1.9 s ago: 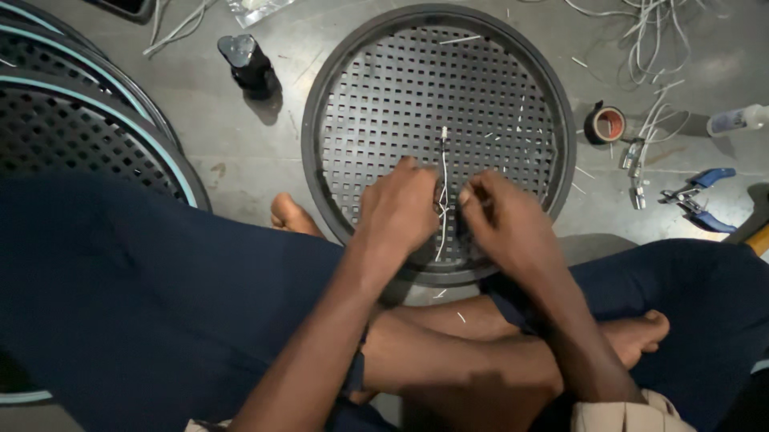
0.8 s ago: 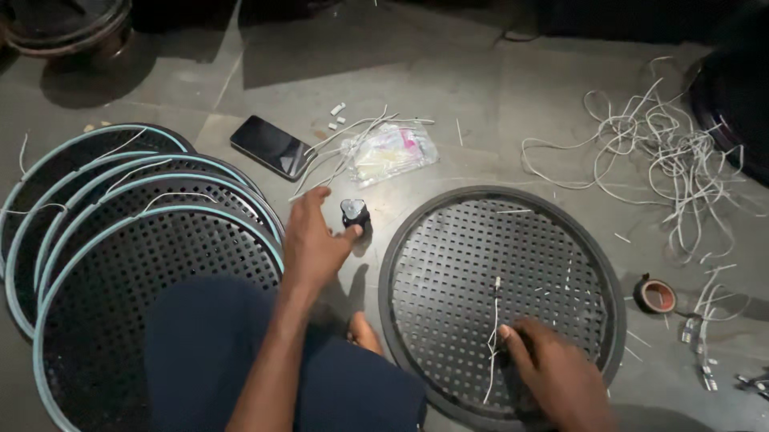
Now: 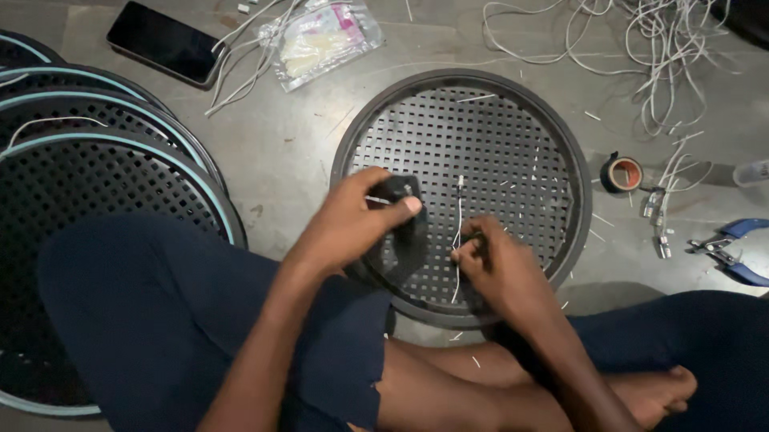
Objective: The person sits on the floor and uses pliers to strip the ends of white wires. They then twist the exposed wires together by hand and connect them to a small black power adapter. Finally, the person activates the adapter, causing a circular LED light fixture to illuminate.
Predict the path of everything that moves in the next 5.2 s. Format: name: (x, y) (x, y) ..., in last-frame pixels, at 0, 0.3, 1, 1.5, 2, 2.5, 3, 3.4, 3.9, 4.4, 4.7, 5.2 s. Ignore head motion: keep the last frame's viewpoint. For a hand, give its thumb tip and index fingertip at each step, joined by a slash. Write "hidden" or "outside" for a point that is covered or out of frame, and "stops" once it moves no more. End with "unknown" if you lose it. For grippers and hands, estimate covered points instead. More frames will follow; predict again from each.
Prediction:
small black power adapter: (402, 202) (420, 227) (419, 216) (401, 203) stops
left hand: (416, 204)/(405, 197) (431, 242)/(429, 218) (428, 233)/(421, 204) (427, 220)/(422, 186) (455, 256)/(445, 241) (456, 250)/(442, 233) (454, 248)/(441, 228) (452, 249)/(440, 228) (455, 248)/(440, 224) (457, 242)/(443, 221) (460, 241)/(443, 221) (456, 249)/(450, 238)
right hand: (462, 256)/(470, 233) (473, 251)/(473, 231) (454, 259)/(464, 250) (469, 253)/(473, 252) (471, 252)/(471, 252) (485, 262)/(480, 231) (474, 265)/(474, 253) (478, 249)/(483, 234) (466, 247)/(476, 249) (465, 253)/(470, 240) (468, 237)/(477, 236) (465, 246)/(462, 233)

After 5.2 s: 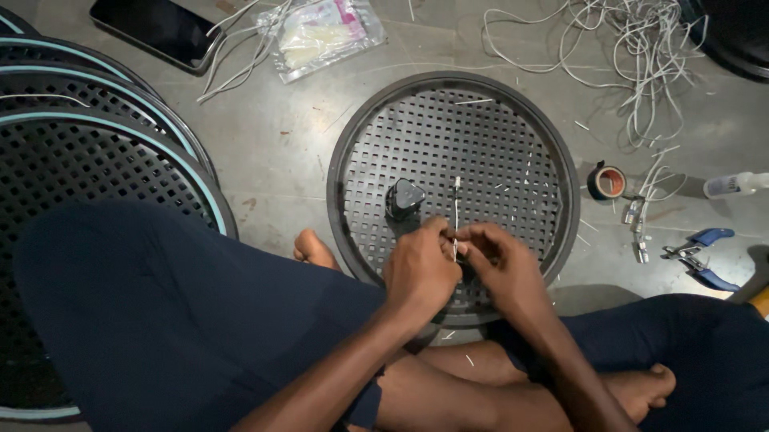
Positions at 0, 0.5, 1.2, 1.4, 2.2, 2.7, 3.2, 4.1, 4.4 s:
small black power adapter: (404, 200) (404, 200) (404, 200) (404, 200) (405, 210) (439, 273) (441, 287) (425, 270) (423, 266)
white wire with small LED: (455, 241) (457, 241) (448, 242) (449, 241) (451, 248) (448, 239) (445, 240) (432, 263) (432, 254)
left hand: (455, 251)/(449, 239) (454, 248)/(445, 244) (445, 246)/(437, 246) (442, 249)/(436, 246) (423, 228)/(412, 185) (452, 287)/(427, 254) (446, 279)/(427, 247) (441, 265)/(426, 245) (441, 261)/(427, 242)
right hand: (463, 248)/(460, 235) (470, 249)/(469, 236) (455, 253)/(450, 244) (451, 252)/(447, 242) (451, 256)/(451, 250) (453, 257)/(447, 250) (452, 255)/(448, 250) (451, 270)/(445, 261) (449, 263)/(442, 259)

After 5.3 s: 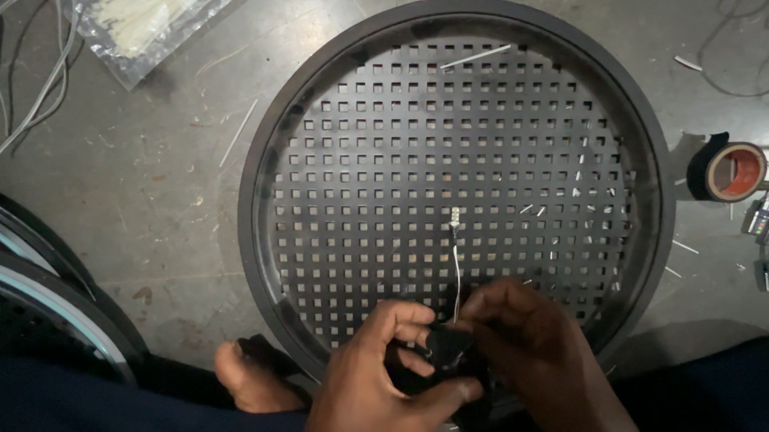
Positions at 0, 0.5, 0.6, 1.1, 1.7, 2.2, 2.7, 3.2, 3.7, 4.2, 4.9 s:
small black power adapter: (445, 358) (437, 354) (439, 354) (438, 350) (435, 341) (421, 362) (420, 359) (418, 364) (417, 356) (413, 357) (402, 343)
white wire with small LED: (457, 311) (448, 311) (448, 311) (447, 304) (450, 301) (447, 308) (450, 305) (451, 309) (450, 299) (458, 305) (445, 294)
left hand: (470, 386)/(433, 316) (464, 378)/(445, 327) (463, 379)/(445, 336) (461, 372)/(432, 335) (468, 367)/(430, 340) (462, 380)/(430, 326) (465, 375)/(422, 328) (460, 377)/(431, 326) (467, 372)/(428, 327) (472, 369)/(430, 330) (454, 356)/(408, 316)
right hand: (476, 333)/(473, 324) (471, 331)/(479, 309) (468, 331)/(471, 306) (474, 328)/(472, 301) (464, 334)/(466, 303) (468, 336)/(472, 304) (472, 338)/(481, 300) (479, 341)/(481, 293) (482, 342)/(481, 304) (499, 362)/(491, 324) (475, 388)/(495, 315)

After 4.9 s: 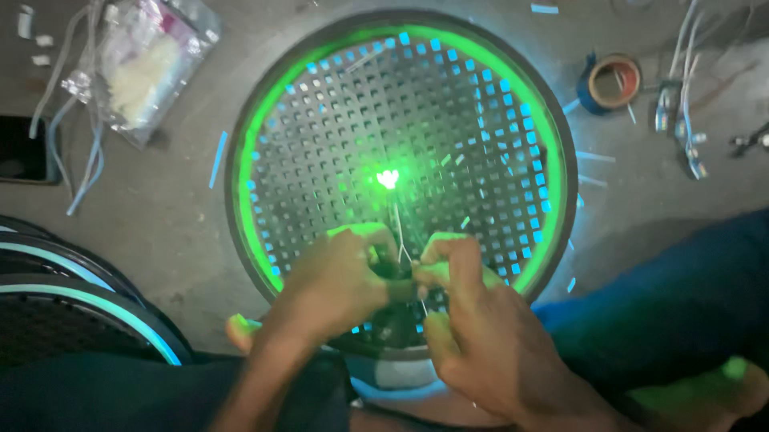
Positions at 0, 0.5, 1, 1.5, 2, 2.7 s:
small black power adapter: (394, 302) (398, 312) (425, 282) (431, 276) (429, 265) (427, 267)
white wire with small LED: (401, 248) (423, 240) (441, 231) (445, 230) stops
left hand: (420, 297)/(386, 276) (424, 299)/(389, 273) (438, 289)/(410, 265) (447, 291)/(417, 264) (424, 278)/(418, 260) (421, 280)/(418, 262)
right hand: (443, 321)/(445, 257) (466, 296)/(467, 246) (460, 262)/(468, 232) (461, 256)/(474, 239) (454, 254)/(469, 254) (462, 253)/(465, 248)

